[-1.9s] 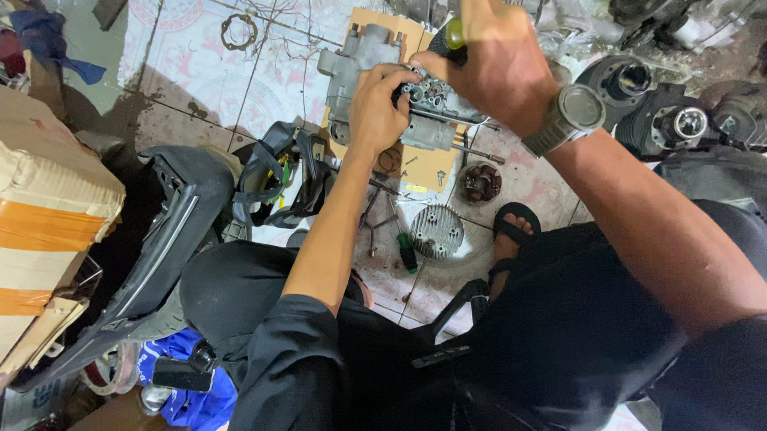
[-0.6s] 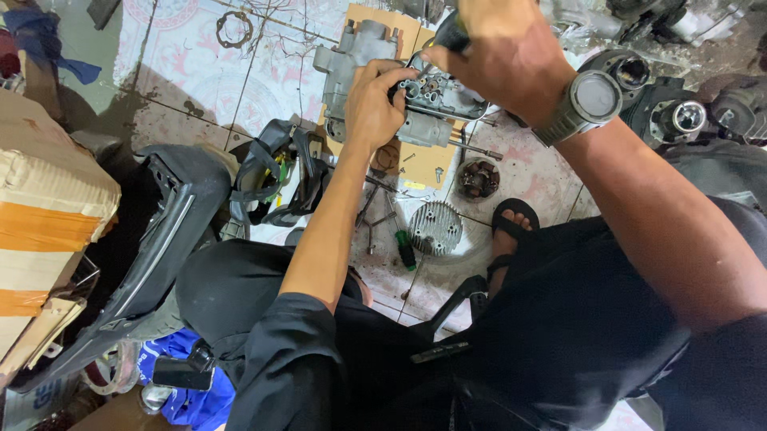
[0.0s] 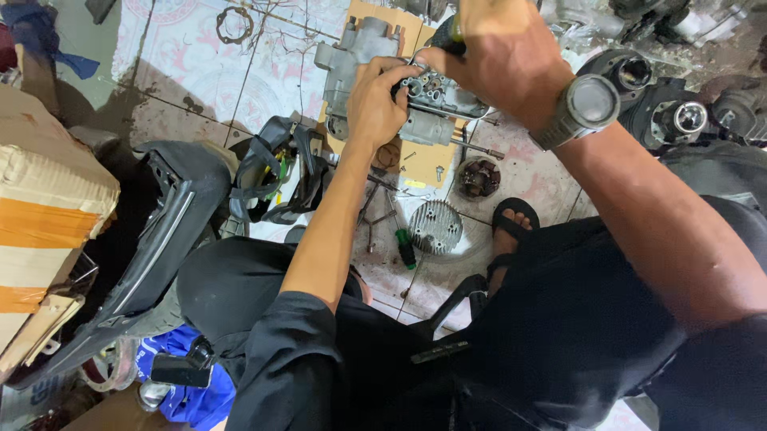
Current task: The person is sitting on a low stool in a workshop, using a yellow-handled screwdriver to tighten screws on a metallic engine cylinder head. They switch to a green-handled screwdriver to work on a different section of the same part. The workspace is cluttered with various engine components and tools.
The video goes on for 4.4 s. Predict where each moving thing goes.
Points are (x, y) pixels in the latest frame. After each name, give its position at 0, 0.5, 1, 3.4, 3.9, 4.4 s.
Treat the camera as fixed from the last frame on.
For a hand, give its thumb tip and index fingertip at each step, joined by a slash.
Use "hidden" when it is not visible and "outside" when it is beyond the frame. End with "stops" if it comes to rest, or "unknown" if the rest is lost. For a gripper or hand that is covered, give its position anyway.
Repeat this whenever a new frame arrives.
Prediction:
right hand: (421, 53)/(467, 25) (438, 45)/(449, 25) (417, 37)/(467, 21) (446, 44)/(469, 33) (430, 43)/(457, 26) (425, 30)/(457, 9)

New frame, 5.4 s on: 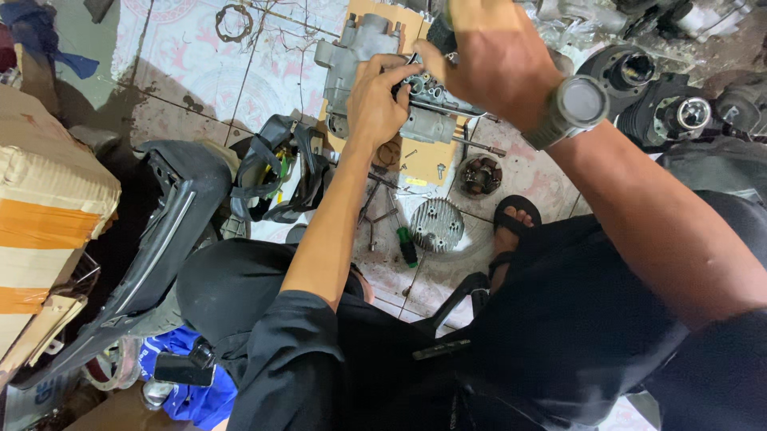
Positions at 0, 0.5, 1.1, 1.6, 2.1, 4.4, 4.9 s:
right hand: (421, 46)/(450, 9) (428, 47)/(444, 16) (429, 32)/(461, 22) unknown

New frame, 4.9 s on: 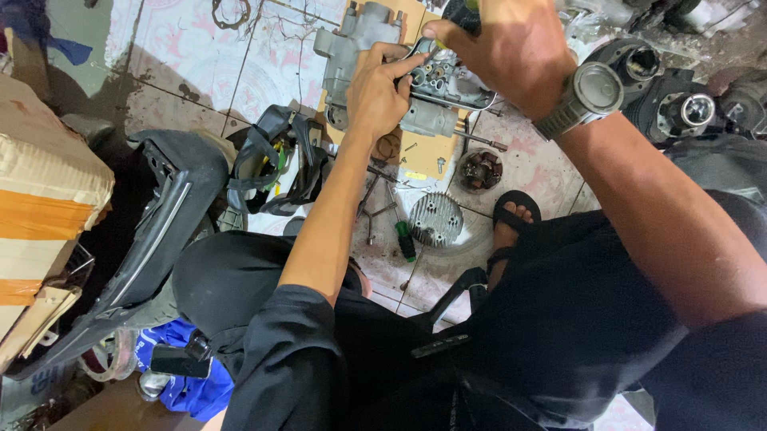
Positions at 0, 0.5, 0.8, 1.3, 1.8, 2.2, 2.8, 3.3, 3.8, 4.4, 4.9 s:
yellow and black handled screwdriver: (452, 18) (455, 18) (455, 29) (462, 23) (474, 112) (436, 190) (436, 174) (446, 187) (460, 190) (480, 194) (468, 200)
left hand: (406, 78)/(426, 58) (405, 77)/(425, 61) (404, 77)/(427, 60) (404, 74)/(417, 46) (386, 131)/(401, 117) (362, 176)/(365, 169) (331, 167)/(337, 156) (383, 189)/(380, 184) (402, 186)/(401, 181) (398, 175)/(402, 173) (390, 176)/(393, 166)

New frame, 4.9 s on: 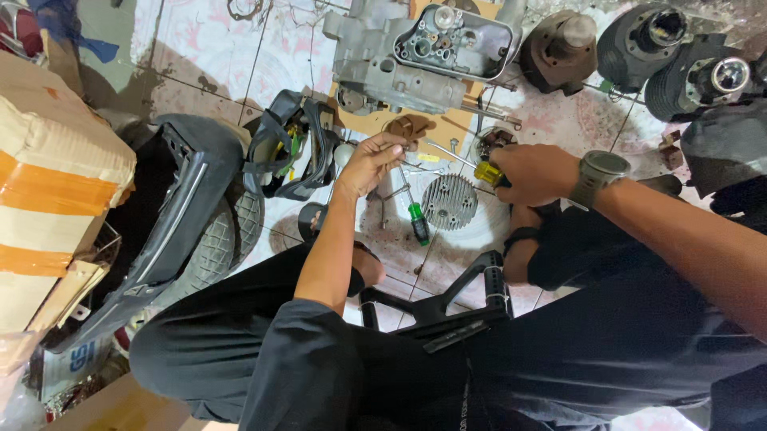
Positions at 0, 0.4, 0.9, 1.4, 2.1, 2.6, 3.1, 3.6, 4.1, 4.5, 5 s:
yellow and black handled screwdriver: (481, 169) (467, 173) (462, 168) (464, 164) (463, 158) (471, 160) (437, 141) (427, 153) (436, 143) stops
green and black handled screwdriver: (415, 210) (415, 210) (415, 210) (415, 210) (415, 210) (415, 210) (415, 210) (415, 210) (416, 223) (413, 235) (422, 208)
left hand: (401, 149)/(404, 140) (389, 152)/(393, 148) (407, 171)/(404, 170) (413, 164)/(411, 161) (416, 141)/(410, 134) (391, 148)/(392, 143) (370, 150)/(371, 145) (368, 153)/(372, 146) (380, 158)/(379, 149) (374, 155)/(376, 142) (374, 153)/(375, 140)
right hand: (497, 193)/(500, 167) (478, 194)/(486, 173) (469, 186)/(481, 165) (470, 181)/(483, 170) (466, 178)/(481, 168) (470, 177)/(489, 165) (431, 143)/(443, 140) (421, 156)/(445, 135) (402, 211)/(414, 199) (402, 220)/(413, 200) (426, 223)/(428, 204)

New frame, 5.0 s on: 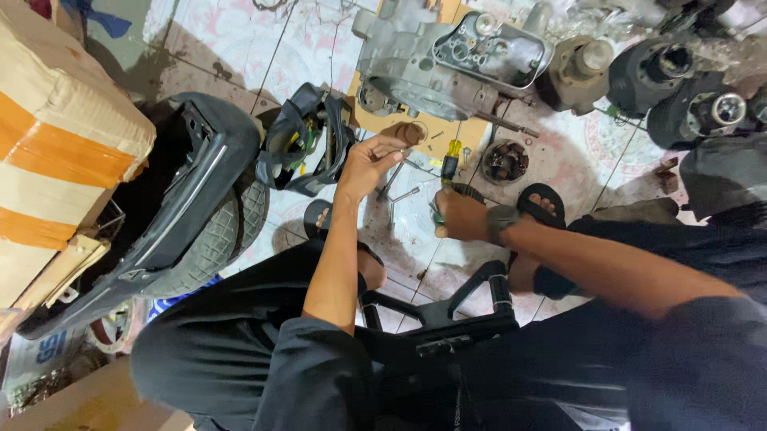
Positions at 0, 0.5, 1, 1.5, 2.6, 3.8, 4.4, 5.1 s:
green and black handled screwdriver: (436, 215) (537, 127) (542, 130) (520, 184) (517, 174) (513, 168) stops
left hand: (403, 155)/(405, 143) (435, 146)/(439, 139) (440, 142)/(446, 134) (412, 182)/(416, 182) (421, 162)/(420, 161) (410, 169)/(412, 164) (420, 156)/(425, 145) (403, 185)/(412, 175)
right hand: (440, 230)/(443, 212) (523, 159)/(538, 122) (543, 146)/(533, 129) (522, 197)/(530, 183) (520, 187)/(526, 171) (516, 180)/(522, 165) (519, 177)/(524, 160) (520, 175)/(522, 158)

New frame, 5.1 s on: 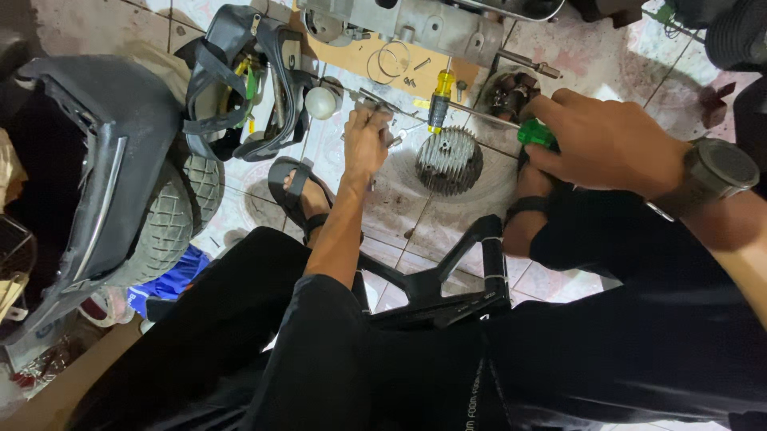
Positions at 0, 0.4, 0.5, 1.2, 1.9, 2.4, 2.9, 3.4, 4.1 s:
green and black handled screwdriver: (527, 132) (524, 132) (527, 129) (538, 125) (560, 132) (584, 124) (627, 121) (619, 105) outside
small metal screw: hidden (387, 116) (386, 114) (394, 118) (405, 119) (405, 109) (410, 98) (415, 83) outside
left hand: (381, 131)/(391, 117) (391, 126)/(396, 124) (386, 124)/(392, 123) (396, 125)/(396, 112) (407, 128)/(412, 112) (412, 114)/(422, 103) (408, 104)/(425, 89) (414, 92)/(418, 76) outside
right hand: (531, 149)/(536, 118) (526, 149)/(533, 120) (528, 151)/(533, 119) (570, 154)/(580, 102) (600, 156)/(605, 101) (625, 156)/(623, 91) (653, 175)/(674, 76) (656, 141)/(673, 62) outside

